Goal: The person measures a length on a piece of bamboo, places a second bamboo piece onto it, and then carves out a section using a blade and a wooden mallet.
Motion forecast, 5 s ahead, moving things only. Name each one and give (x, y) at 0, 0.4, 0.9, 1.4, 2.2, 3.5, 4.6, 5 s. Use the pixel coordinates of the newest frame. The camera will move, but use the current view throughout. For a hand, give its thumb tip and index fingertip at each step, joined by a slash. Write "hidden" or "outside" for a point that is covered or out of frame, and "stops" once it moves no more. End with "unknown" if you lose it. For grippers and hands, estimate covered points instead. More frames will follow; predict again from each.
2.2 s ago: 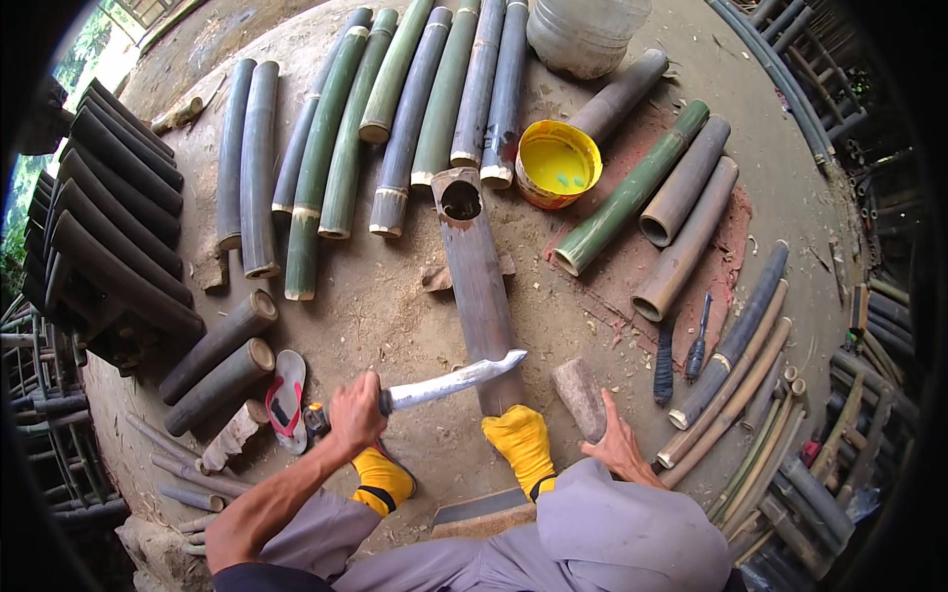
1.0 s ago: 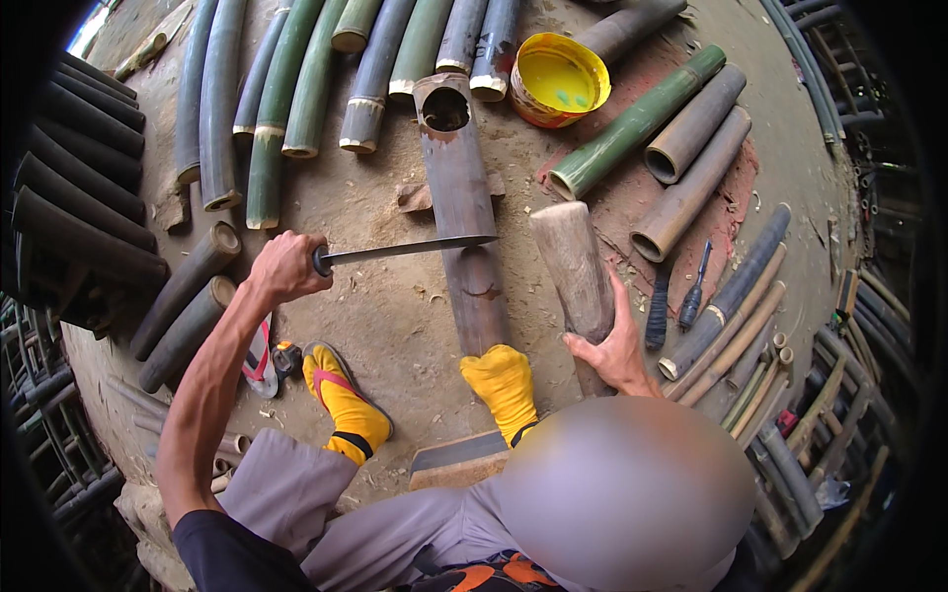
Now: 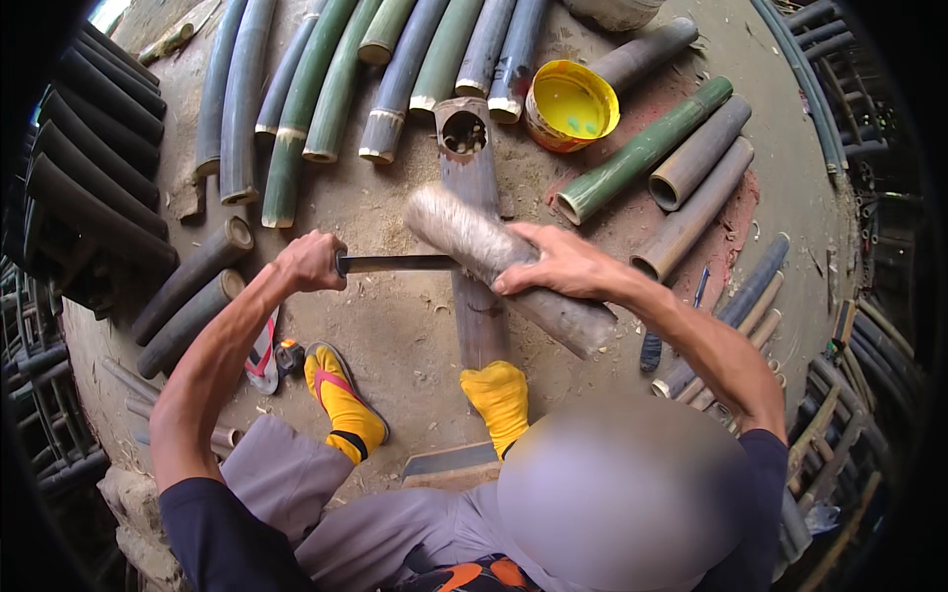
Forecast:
long machete blade: (397, 263) (399, 263) (403, 275) (412, 288) (530, 104) (420, 312) (392, 304) (443, 355)
wooden log mallet: (501, 263) (485, 267) (489, 270) (554, 281) (574, 338) (476, 406) (490, 324) (605, 316)
left hand: (339, 280)/(336, 268) (343, 287)/(337, 274) (345, 297)/(343, 283) (354, 324)/(349, 308) (496, 102)/(487, 100) (348, 314)/(350, 303) (348, 301)/(352, 291) (382, 403)/(375, 371)
right hand: (501, 279)/(502, 219) (500, 287)/(510, 239) (509, 311)/(519, 246) (545, 332)/(575, 271) (563, 375)/(603, 342) (542, 409)/(503, 371) (527, 374)/(540, 301) (590, 357)/(622, 323)

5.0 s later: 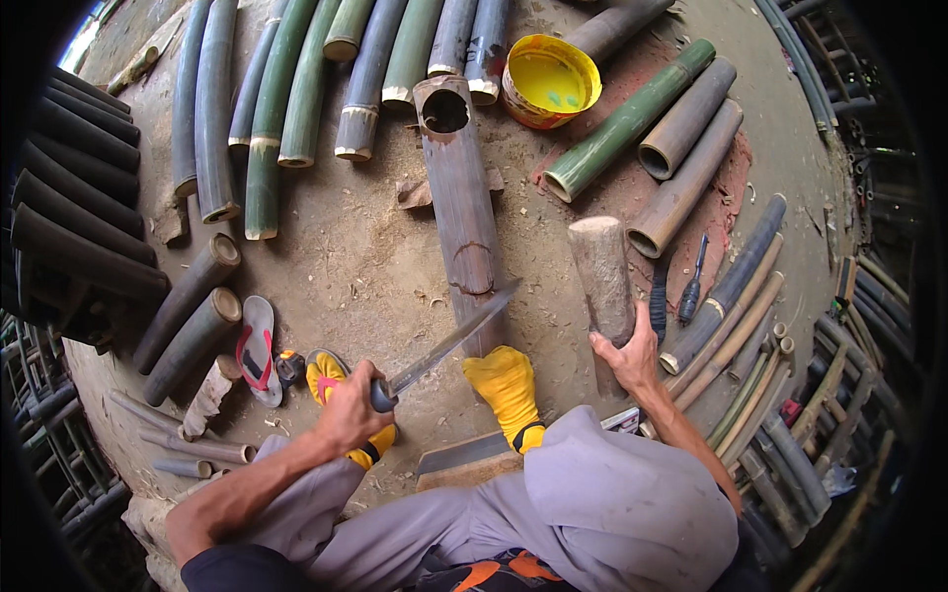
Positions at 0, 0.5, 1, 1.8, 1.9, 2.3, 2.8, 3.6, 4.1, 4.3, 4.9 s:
long machete blade: (441, 351) (398, 253) (396, 253) (391, 253) (392, 255) (390, 267) (407, 277) (413, 301) (410, 311) (416, 301) (402, 298)
wooden log mallet: (604, 293) (582, 318) (568, 271) (495, 238) (472, 192) (475, 250) (557, 235) (585, 294) (517, 399) (493, 356) (503, 307)
left hand: (385, 407)/(373, 375) (330, 280)/(326, 264) (324, 279)/(316, 265) (328, 274)/(324, 258) (325, 278)/(323, 262) (327, 279)/(326, 267) (351, 316)/(345, 295) (342, 314)/(337, 299) (337, 315)/(337, 304) (338, 314)/(338, 303) (335, 311)/(339, 296)
right hand: (593, 338)/(623, 299) (578, 367)/(606, 306) (573, 326)/(604, 242) (512, 271)/(491, 186) (503, 243)/(493, 137) (498, 290)/(485, 196) (555, 283)/(584, 203) (568, 326)/(605, 277) (565, 386)/(551, 336) (550, 377)/(499, 336) (550, 331)/(521, 274)

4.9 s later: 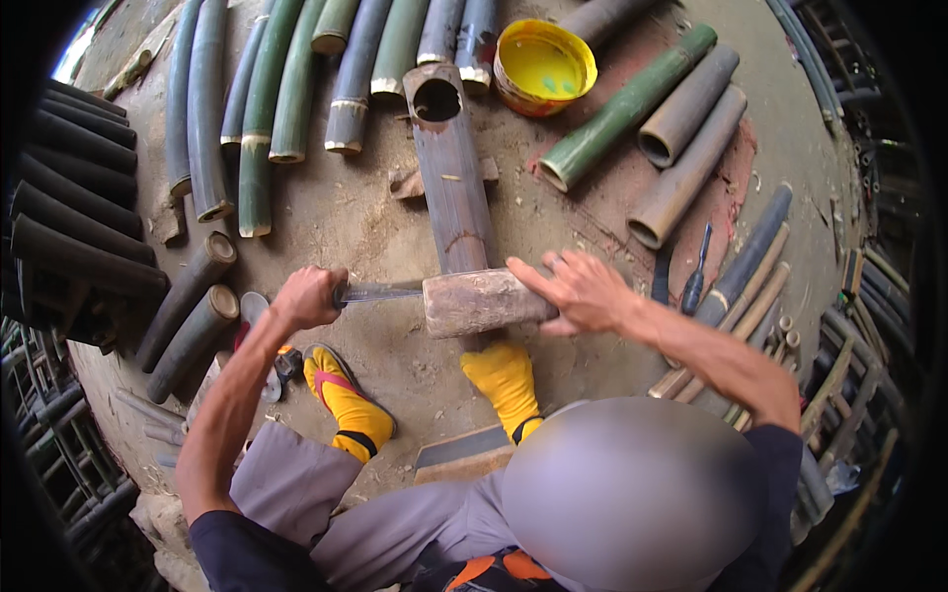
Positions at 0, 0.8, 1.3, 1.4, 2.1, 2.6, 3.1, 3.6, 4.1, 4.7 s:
long machete blade: (397, 292) (403, 276) (400, 255) (397, 256) (405, 252) (403, 255) (401, 258) (414, 297) stops
wooden log mallet: (496, 300) (578, 250) (582, 240) (579, 233) (567, 230) (550, 292) (560, 271) (583, 290) (501, 397) (491, 335)
small cut-out bamboo chip: hidden (482, 234) (507, 130) stops
left hand: (331, 306)/(334, 291) (341, 291)/(340, 268) (338, 284)/(329, 268) (329, 273)/(323, 258) (341, 284)/(334, 271) (339, 284)/(336, 271) (338, 290)/(334, 276) (341, 300)/(342, 286) (336, 307)/(335, 296) (330, 309)/(332, 296)
right hand: (545, 324)/(514, 267) (578, 298)/(607, 235) (577, 283)/(609, 228) (574, 279)/(607, 219) (563, 289)/(591, 220) (560, 310)/(579, 257) (555, 313)/(572, 262) (571, 335)/(595, 282) (554, 400)/(521, 349) (543, 362)/(508, 307)

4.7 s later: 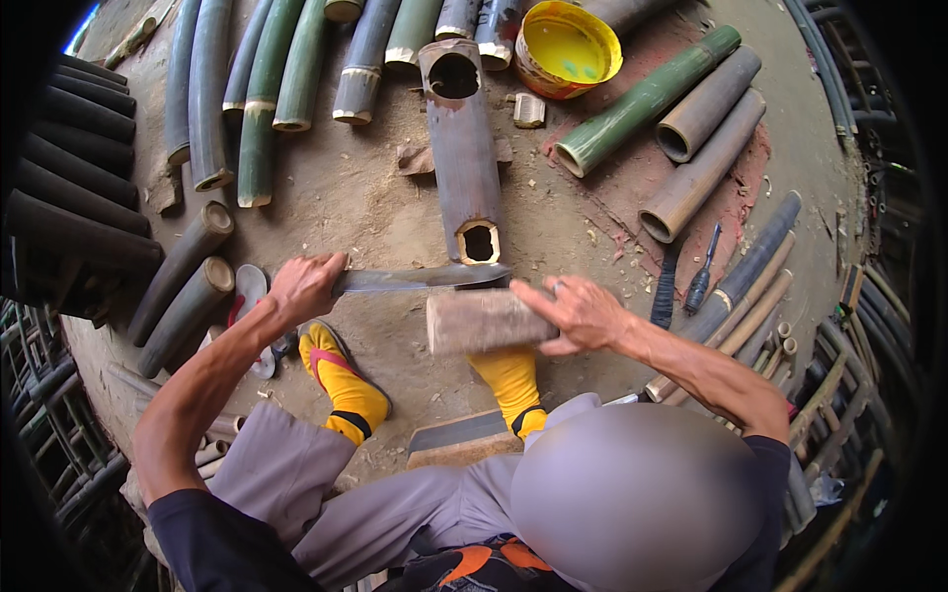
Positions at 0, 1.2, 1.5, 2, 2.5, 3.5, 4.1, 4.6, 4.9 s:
long machete blade: (410, 278) (368, 133) (415, 229) (412, 235) (409, 238) (419, 267) (416, 227) (412, 233) (412, 260)
wooden log mallet: (496, 320) (595, 218) (595, 215) (629, 216) (567, 272) (472, 382) (606, 231) (576, 252) (578, 263)
left hand: (330, 285)/(332, 271) (341, 232)/(333, 215) (345, 264)/(342, 248) (348, 263)/(341, 251) (346, 271)/(339, 262) (343, 270)/(345, 259) (345, 264)/(343, 246) (345, 265)/(339, 254) (343, 263)/(340, 253)
right hand: (548, 350)/(516, 293) (590, 271)/(621, 211) (592, 266)/(624, 202) (599, 286)/(619, 225) (572, 312)/(590, 268) (533, 366)/(513, 312) (591, 280)/(622, 222) (579, 306)/(603, 243) (571, 318)/(604, 257)

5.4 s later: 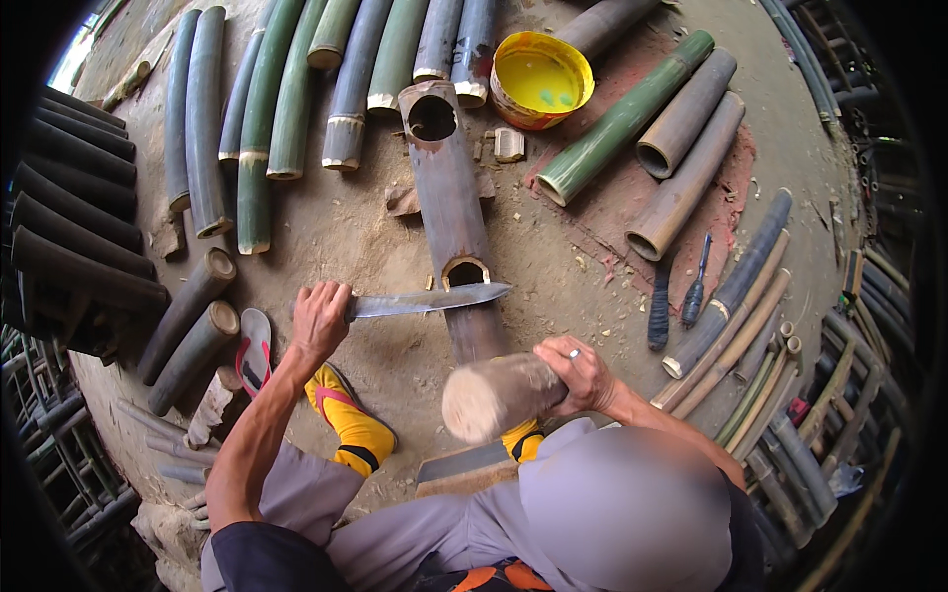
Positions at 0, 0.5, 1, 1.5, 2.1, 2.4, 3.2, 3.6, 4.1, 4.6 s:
long machete blade: (415, 302) (444, 209) (622, 266) (610, 274) stops
wooden log mallet: (504, 392) (571, 327) (559, 342) stops
bamboo tube with carved holes: (452, 222) (452, 222) (452, 222) (452, 222) (452, 222) (452, 222) (452, 222) (450, 236) (438, 247) (431, 242)
small cut-out bamboo chip: (508, 145) (508, 145) (508, 145) (508, 145) (510, 173) hidden hidden hidden hidden hidden
small wooden support block: (404, 200) (404, 200) (404, 200) (404, 200) (404, 200) (404, 200) (404, 200) (410, 218) (382, 237) (382, 237)
left hand: (343, 303)/(345, 296) (487, 317)/(470, 304) (480, 314)/(471, 280) (467, 317)/(458, 291) (467, 317)/(457, 290) (470, 319)/(460, 291) (407, 238)/(392, 208) (397, 208)/(411, 191) (442, 272)/(414, 270) (446, 287)/(416, 283)
right hand: (534, 392)/(538, 336) (560, 375)/(598, 324) (621, 348)/(639, 327) (543, 198)/(538, 170) (524, 178)/(508, 161) (503, 179)/(492, 159) (524, 252)/(538, 201) (467, 344)/(506, 272) (469, 327)/(497, 274) (542, 279)/(545, 260)

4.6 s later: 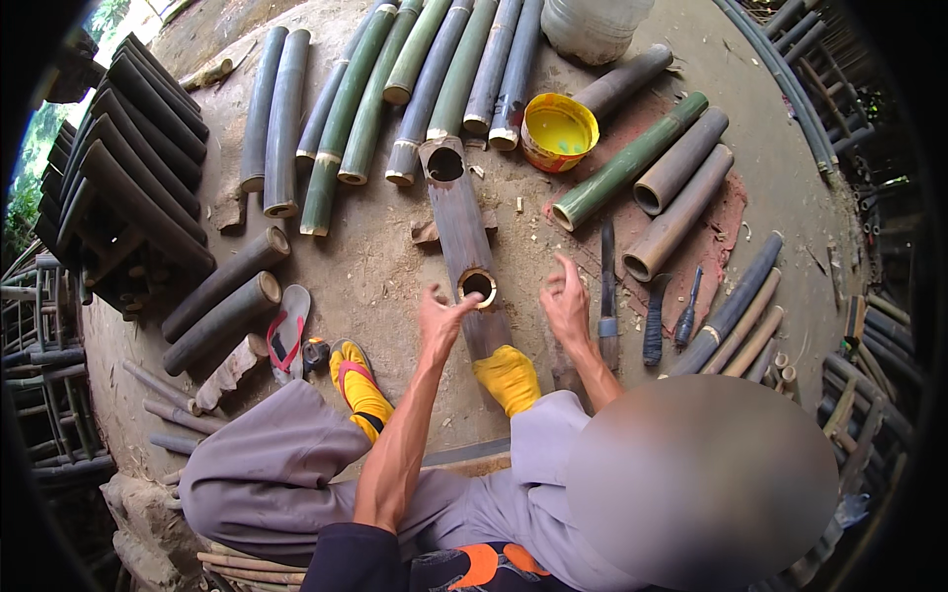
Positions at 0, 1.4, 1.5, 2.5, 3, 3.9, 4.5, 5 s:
wooden log mallet: (563, 360) (563, 360) (563, 360) (563, 360) (563, 360) (572, 385) (494, 426) (560, 380)
short knife with black wrapped handle: (653, 326) (653, 326) (653, 326) (619, 212) (594, 154) (397, 285) (439, 303) (532, 320)
left hand: (466, 291)/(439, 288) (455, 287)/(434, 274) (447, 278)/(425, 261) (425, 283)/(412, 265) (433, 277)/(428, 268) (395, 257)/(400, 251) (438, 276)/(441, 273) (532, 304)/(549, 307)
right hand: (545, 283)/(549, 269) (572, 314)/(576, 298) (593, 306)/(599, 292) (622, 236)/(631, 209) (601, 174)/(609, 154) (593, 411)/(609, 383) (560, 399)/(560, 368) (554, 352)/(532, 296)

